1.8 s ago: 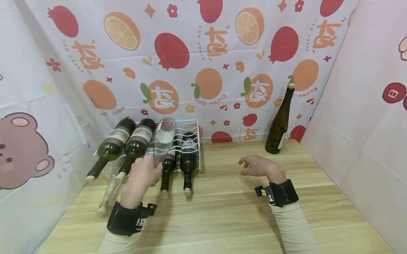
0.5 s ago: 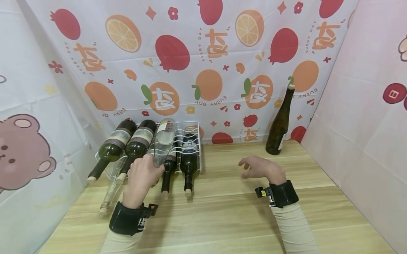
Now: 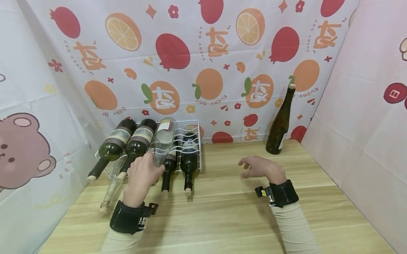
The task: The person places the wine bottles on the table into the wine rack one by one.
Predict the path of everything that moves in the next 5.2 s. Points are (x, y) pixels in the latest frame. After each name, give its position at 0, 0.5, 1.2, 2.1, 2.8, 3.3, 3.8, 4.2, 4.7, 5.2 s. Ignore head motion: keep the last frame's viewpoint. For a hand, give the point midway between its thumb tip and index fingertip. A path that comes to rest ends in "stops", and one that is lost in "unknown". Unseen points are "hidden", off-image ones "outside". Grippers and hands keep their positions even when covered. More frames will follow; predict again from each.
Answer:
left hand: (146, 166) (146, 165) (149, 166) (147, 164) (147, 158) (147, 160) (147, 160) (149, 158) (149, 158) (153, 160)

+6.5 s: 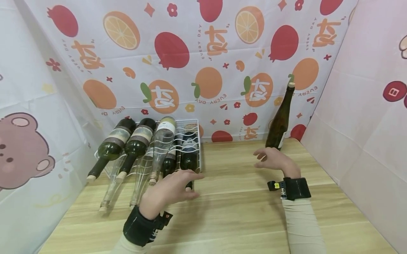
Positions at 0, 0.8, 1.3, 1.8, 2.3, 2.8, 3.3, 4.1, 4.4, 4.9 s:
tall slender dark green wine bottle: (280, 122) (280, 122) (280, 122) (280, 123) (280, 122) (279, 124) (271, 126) (245, 139) (238, 149) (232, 169)
left hand: (191, 187) (198, 198) (199, 202) (200, 202) (199, 203) (200, 202) (199, 202) (199, 199) (201, 192) (205, 183)
right hand: (244, 162) (266, 152) (268, 144) (266, 141) (266, 139) (265, 141) (258, 144) (245, 159) (245, 166) (245, 177)

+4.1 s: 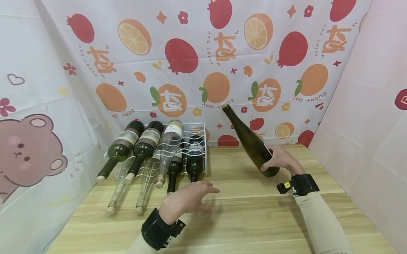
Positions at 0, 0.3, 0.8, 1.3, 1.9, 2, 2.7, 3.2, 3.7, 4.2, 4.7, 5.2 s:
tall slender dark green wine bottle: (252, 143) (245, 153) (238, 173) (236, 181) (235, 184) (235, 184) (233, 180) (231, 176) (228, 169) (223, 166) (211, 155) (196, 147)
left hand: (205, 202) (207, 195) (211, 186) (208, 185) (203, 190) (203, 190) (201, 185) (199, 183) (194, 181) (189, 180) (178, 167) (164, 164)
right hand: (252, 163) (251, 171) (251, 182) (249, 186) (247, 186) (248, 187) (245, 182) (252, 171) (259, 170) (255, 178) stops

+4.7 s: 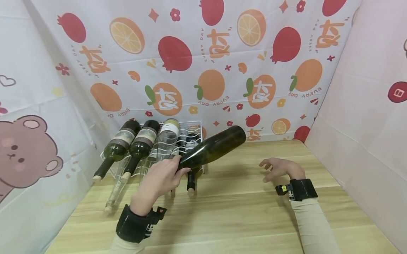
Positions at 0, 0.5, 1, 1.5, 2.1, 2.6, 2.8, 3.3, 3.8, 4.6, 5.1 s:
tall slender dark green wine bottle: (205, 152) (190, 144) (179, 141) (179, 140) (181, 143) (188, 144) stops
left hand: (174, 165) (159, 163) (153, 160) (157, 155) (161, 153) (173, 154) (175, 154) (177, 152) (180, 152) (177, 155) (178, 155)

